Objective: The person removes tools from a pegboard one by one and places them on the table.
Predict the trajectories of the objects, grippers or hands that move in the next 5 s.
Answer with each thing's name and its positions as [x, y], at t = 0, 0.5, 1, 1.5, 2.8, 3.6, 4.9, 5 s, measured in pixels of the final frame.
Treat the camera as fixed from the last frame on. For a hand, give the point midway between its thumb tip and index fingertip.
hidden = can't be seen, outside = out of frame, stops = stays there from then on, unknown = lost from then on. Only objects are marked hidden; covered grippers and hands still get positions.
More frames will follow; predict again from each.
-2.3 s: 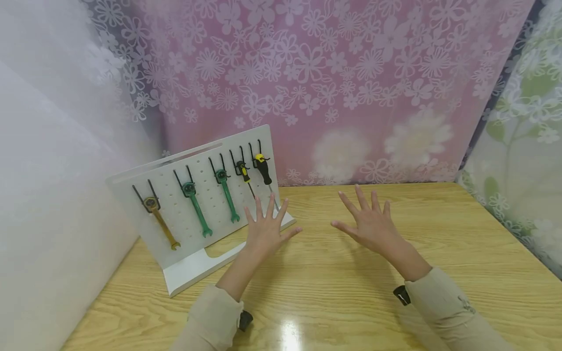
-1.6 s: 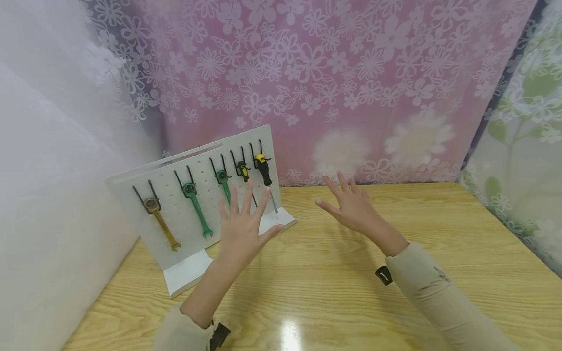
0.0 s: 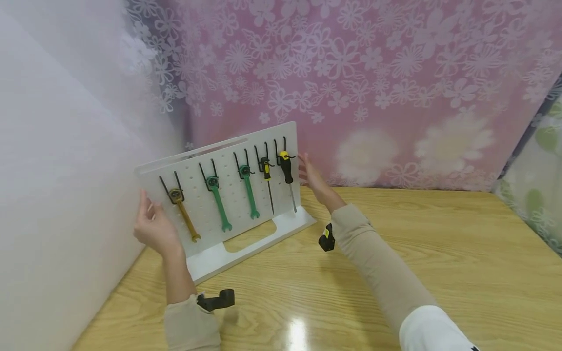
white pegboard stand: [231, 199] [233, 199] [236, 196] [240, 193] [243, 193] [253, 187] [273, 186] [274, 186]
gold wrench: [185, 215] [183, 211] [184, 204] [188, 197] [193, 192] [203, 184] [223, 183] [224, 183]
green wrench: [220, 204] [218, 204] [219, 200] [220, 195] [223, 192] [233, 186] [253, 185] [253, 185]
left hand: [156, 195] [156, 190] [161, 181] [168, 170] [183, 188] [196, 181] [215, 179] [216, 180]
right hand: [308, 153] [307, 163] [311, 172] [316, 177] [318, 187] [325, 181] [347, 181] [348, 181]

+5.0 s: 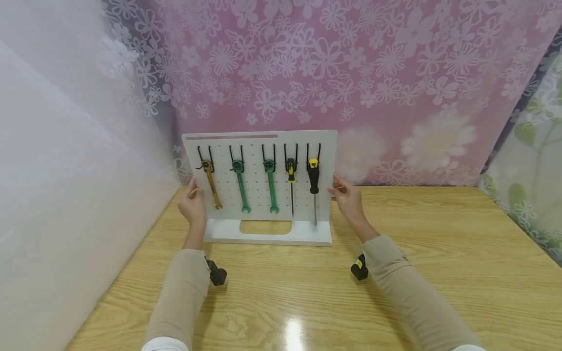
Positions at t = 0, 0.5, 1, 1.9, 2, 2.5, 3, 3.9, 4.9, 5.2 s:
gold wrench: [212, 185] [217, 186] [218, 186] [218, 187] [218, 187] [217, 187] [221, 191] [218, 194] [217, 198] [234, 199]
left hand: [204, 182] [208, 184] [209, 184] [214, 178] [216, 178] [221, 179] [223, 181] [220, 182] [218, 186] [235, 187]
right hand: [336, 180] [342, 181] [343, 181] [309, 177] [289, 182] [246, 194] [235, 205] [231, 207] [232, 213] [248, 216]

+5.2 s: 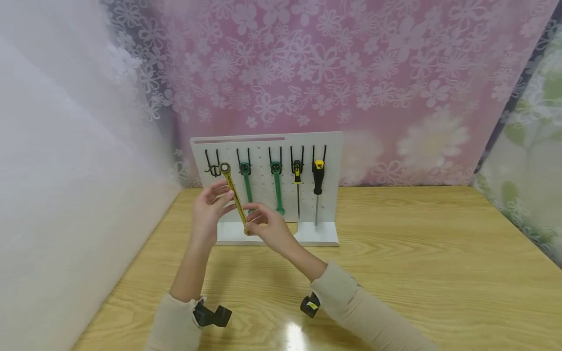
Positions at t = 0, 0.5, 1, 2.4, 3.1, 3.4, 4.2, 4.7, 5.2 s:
gold wrench: [236, 199] [279, 203] [308, 208] [366, 222] [359, 232] [361, 239] [361, 250] [360, 257] [361, 258]
left hand: [237, 187] [279, 190] [307, 194] [366, 209] [360, 225] [360, 232] [360, 243] [359, 251] [358, 252]
right hand: [250, 215] [289, 220] [316, 225] [371, 236] [366, 247] [367, 251] [366, 258] [364, 263] [363, 264]

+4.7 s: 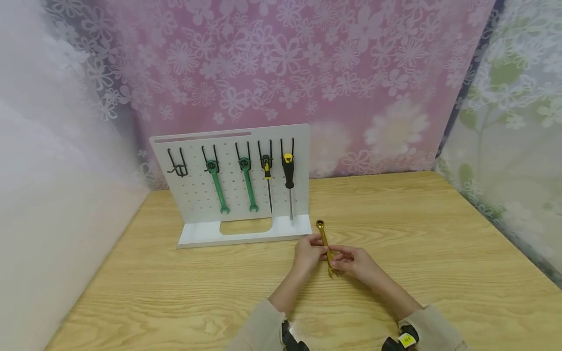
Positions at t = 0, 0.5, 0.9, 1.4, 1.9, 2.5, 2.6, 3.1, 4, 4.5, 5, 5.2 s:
left hand: [331, 242] [331, 242] [330, 243] [332, 244] [327, 231] [321, 222] [319, 221] [287, 204] [218, 181] [221, 182] stops
right hand: [336, 252] [336, 254] [335, 256] [341, 249] [340, 244] [334, 239] [332, 238] [309, 223] [248, 200] [236, 198] [233, 203] [232, 203]

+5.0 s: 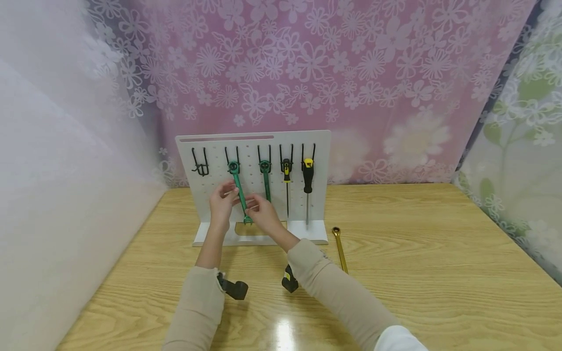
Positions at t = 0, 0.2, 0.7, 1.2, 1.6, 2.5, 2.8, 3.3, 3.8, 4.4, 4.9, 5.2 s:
green wrench: [241, 193] [240, 194] [238, 196] [238, 199] [237, 201] [265, 203] [283, 205] [307, 210] [325, 215] [346, 220] [354, 228] [356, 231]
left hand: [243, 184] [242, 184] [240, 186] [240, 188] [238, 190] [267, 193] [285, 194] [309, 198] [328, 203] [348, 209] [357, 216] [358, 219]
right hand: [251, 204] [250, 205] [248, 207] [248, 209] [247, 211] [275, 215] [292, 217] [314, 221] [332, 226] [352, 232] [362, 238] [363, 241]

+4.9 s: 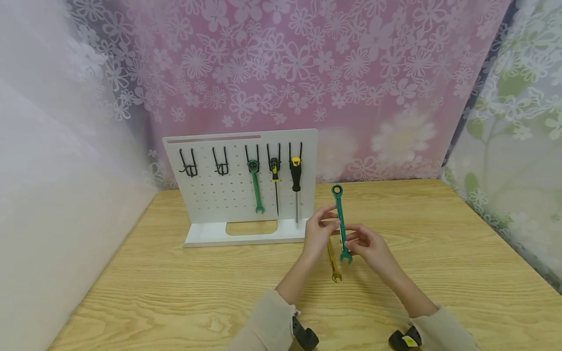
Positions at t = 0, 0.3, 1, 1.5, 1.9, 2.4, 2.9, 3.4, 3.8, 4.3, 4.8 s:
green wrench: [342, 224] [343, 228] [344, 232] [344, 237] [343, 242] [342, 248] [343, 252] [346, 253] stops
left hand: [344, 212] [345, 216] [346, 222] [347, 227] [346, 232] [345, 238] [345, 242] [349, 246] [352, 250] stops
right hand: [349, 234] [351, 237] [353, 242] [353, 245] [354, 249] [352, 252] [352, 254] [355, 254] stops

